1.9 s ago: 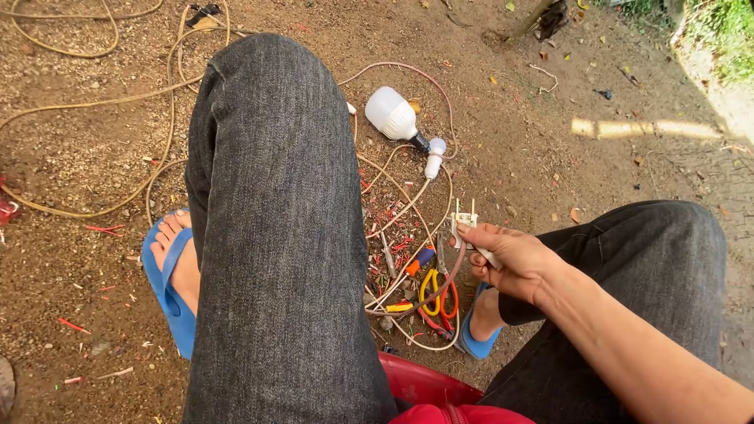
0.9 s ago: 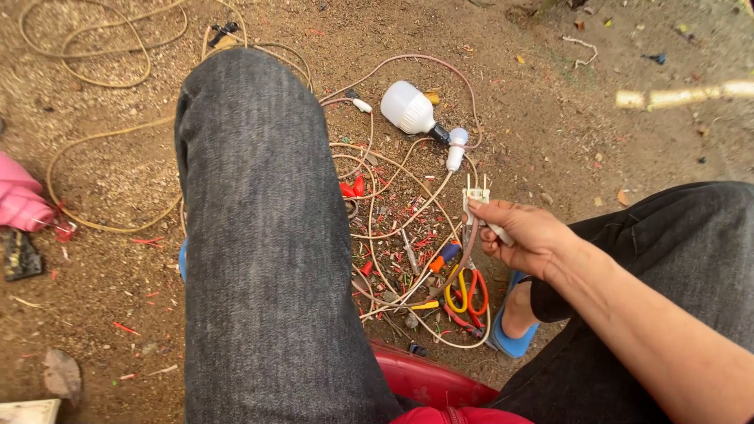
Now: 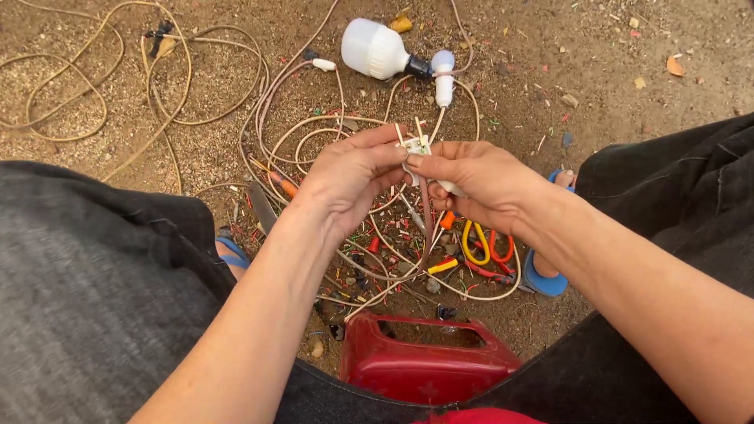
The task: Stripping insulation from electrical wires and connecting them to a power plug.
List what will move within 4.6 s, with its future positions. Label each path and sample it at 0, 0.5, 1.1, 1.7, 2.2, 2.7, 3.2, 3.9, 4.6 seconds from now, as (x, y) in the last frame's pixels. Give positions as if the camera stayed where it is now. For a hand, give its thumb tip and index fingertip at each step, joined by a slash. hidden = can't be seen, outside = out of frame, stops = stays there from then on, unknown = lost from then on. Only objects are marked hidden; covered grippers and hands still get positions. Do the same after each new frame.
white two-pin plug with pinkish cord: (416, 151) (414, 146) (413, 160) (412, 167) (411, 172) (412, 173) (423, 177) (426, 188) (430, 188)
white plastic plug cover: (450, 187) (446, 182) (456, 173) (454, 178) (456, 182) (456, 182) (467, 188) (478, 199) (474, 209)
left hand: (408, 152)/(408, 132) (403, 146)/(400, 139) (400, 149)/(400, 141) (398, 149)/(396, 151) (401, 153)/(398, 156) (407, 151)/(402, 154) (417, 158)/(415, 170) (429, 162)/(424, 193) (433, 158)/(430, 189)
right hand: (410, 162)/(415, 167) (409, 156)/(413, 162) (421, 142)/(421, 145) (419, 149)/(420, 152) (421, 154)/(420, 160) (421, 151)/(422, 157) (431, 160)/(433, 165) (440, 169)/(440, 174) (442, 166)/(442, 175)

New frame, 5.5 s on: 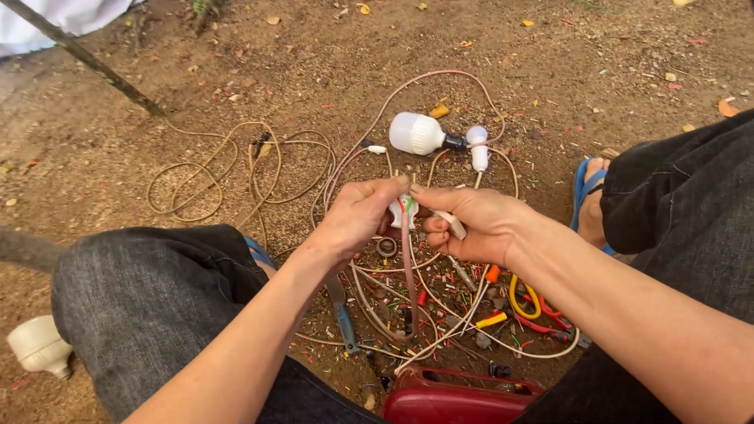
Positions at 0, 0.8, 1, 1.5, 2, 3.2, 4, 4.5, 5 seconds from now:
white two-pin plug with pinkish cord: (404, 207) (404, 200) (405, 211) (402, 205) (401, 205) (405, 202) (410, 208) (394, 196) (394, 199)
white plastic plug cover: (451, 223) (439, 212) (437, 224) (434, 216) (434, 216) (439, 212) (446, 208) (444, 211) (441, 212)
left hand: (402, 183)/(405, 205) (395, 179)/(406, 203) (396, 192)/(406, 212) (394, 184)/(406, 204) (392, 187)/(400, 212) (392, 186)/(401, 206) (398, 188)/(402, 215) (386, 172)/(390, 203) (388, 177)/(395, 202)
right hand: (410, 188)/(419, 198) (404, 177)/(412, 191) (404, 188)/(410, 202) (400, 188)/(407, 192) (405, 189)/(404, 190) (405, 176)/(413, 188) (410, 172)/(413, 184) (405, 177)/(409, 186) (405, 180)/(405, 186)

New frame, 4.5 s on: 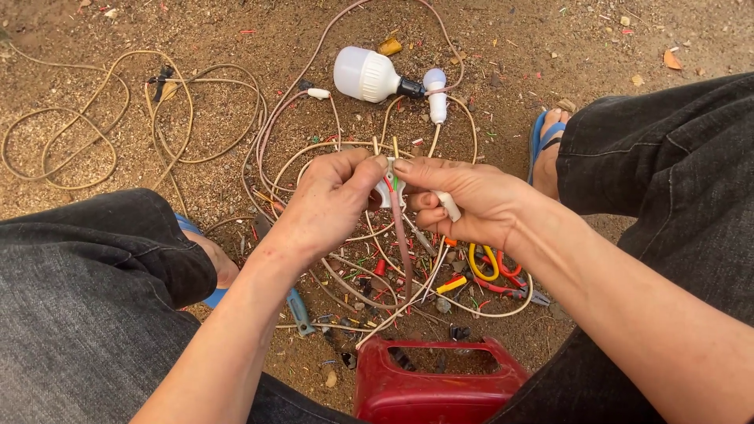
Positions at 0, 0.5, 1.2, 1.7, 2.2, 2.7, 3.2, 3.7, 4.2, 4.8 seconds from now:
white two-pin plug with pinkish cord: (390, 187) (389, 191) (390, 194) (386, 189) (385, 186) (385, 183) (379, 183) stops
white plastic plug cover: (449, 205) (445, 206) (438, 213) (436, 210) (433, 206) (427, 204) stops
left hand: (383, 160)/(386, 199) (383, 165)/(392, 196) (378, 170)/(382, 204) (374, 167)/(384, 197) (374, 163)/(383, 195) (377, 157)/(384, 192) (370, 155)/(377, 192) stops
right hand: (402, 163)/(405, 172) (401, 167)/(400, 173) (396, 170)/(403, 179) (396, 166)/(402, 178) (392, 161)/(399, 173) (389, 157)/(396, 171) (383, 157)/(390, 171) stops

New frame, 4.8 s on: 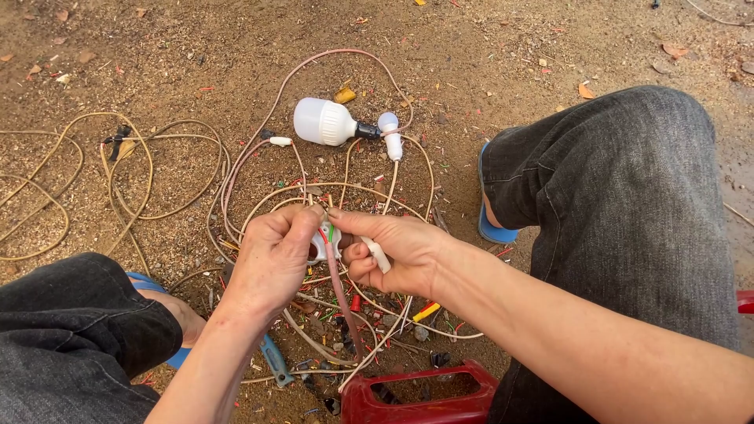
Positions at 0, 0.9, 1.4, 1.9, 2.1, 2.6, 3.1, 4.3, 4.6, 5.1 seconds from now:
white two-pin plug with pinkish cord: (325, 239) (325, 237) (327, 242) (318, 237) (321, 240) (319, 242) (327, 238) (356, 247) (366, 243) (355, 236)
white plastic plug cover: (377, 254) (376, 255) (378, 258) (375, 250) (378, 254) (375, 258) (380, 252) (404, 261) (414, 259) (407, 251)
left hand: (315, 213)/(323, 247) (314, 211)/(325, 243) (313, 220)/(325, 252) (306, 209)/(324, 240) (310, 215)/(326, 245) (308, 213)/(323, 241) (315, 211)/(327, 243) (342, 226)/(357, 244) (350, 220)/(366, 235) (337, 213)/(358, 237)
right hand: (332, 212)/(338, 223) (333, 209)/(339, 220) (332, 212)/(341, 225) (330, 207)/(336, 222) (331, 212)/(340, 224) (328, 217)/(340, 227) (336, 212)/(345, 218) (348, 225)/(359, 232) (365, 226)/(370, 229) (361, 216)/(349, 213)

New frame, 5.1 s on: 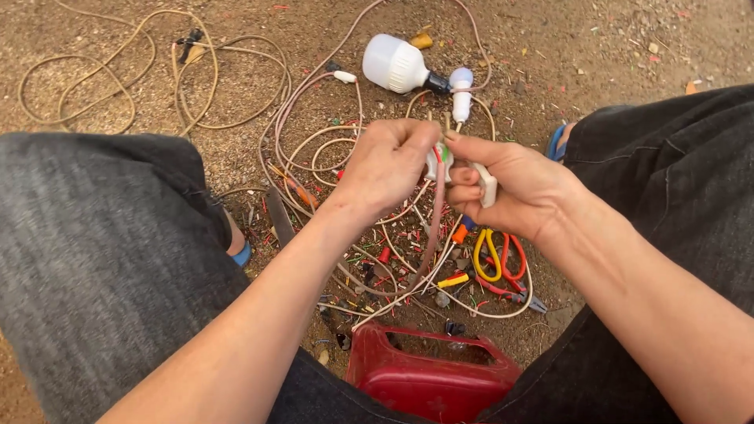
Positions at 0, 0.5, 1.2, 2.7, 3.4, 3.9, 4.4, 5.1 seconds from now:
white two-pin plug with pinkish cord: (439, 159) (427, 152) (425, 163) (431, 186) (416, 171) (418, 168) stops
left hand: (433, 129)/(443, 160) (424, 122)/(428, 155) (424, 133)/(429, 165) (433, 160)/(426, 195) (418, 133)/(420, 169) (424, 134)/(403, 137) (426, 137)/(411, 133) (425, 144)/(413, 138)
right hand: (451, 139)/(435, 139) (446, 126)/(432, 140) (436, 140)/(430, 151) (440, 140)/(442, 157) (437, 146)/(430, 158) (436, 147)/(433, 157) (438, 148)/(436, 157) (437, 154)/(437, 161)

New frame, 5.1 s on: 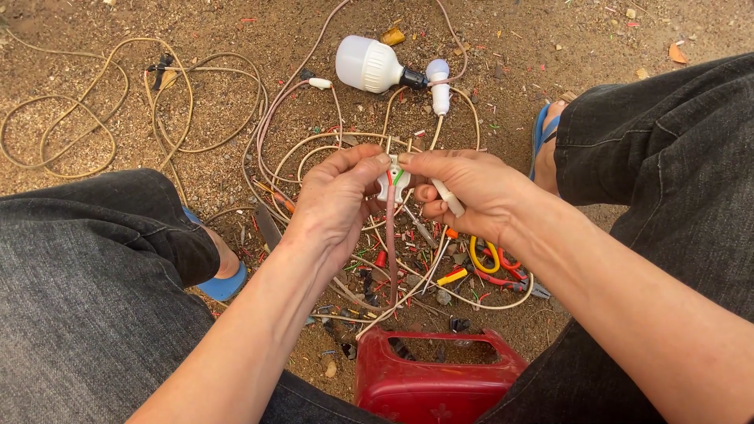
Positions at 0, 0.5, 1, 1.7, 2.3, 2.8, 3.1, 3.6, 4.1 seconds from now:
white two-pin plug with pinkish cord: (394, 181) (389, 187) (380, 191) (384, 190) (386, 196) (379, 196) (381, 192) stops
white plastic plug cover: (449, 198) (445, 203) (435, 210) (439, 207) (438, 212) (431, 214) (431, 213) stops
left hand: (391, 155)/(380, 148) (386, 164)/(384, 172) (376, 171)/(377, 178) (375, 171)/(377, 175) (377, 178)/(382, 182) (370, 179)/(374, 177) (368, 177)/(374, 175) (374, 172)/(375, 175) (375, 163)/(370, 167)
right hand: (406, 162)/(408, 168) (401, 167)/(403, 176) (391, 171)/(394, 181) (396, 170)/(395, 179) (396, 178)/(395, 187) (391, 178)/(396, 184) (392, 170)/(396, 179) (393, 173)/(397, 177) (393, 166)/(395, 173)

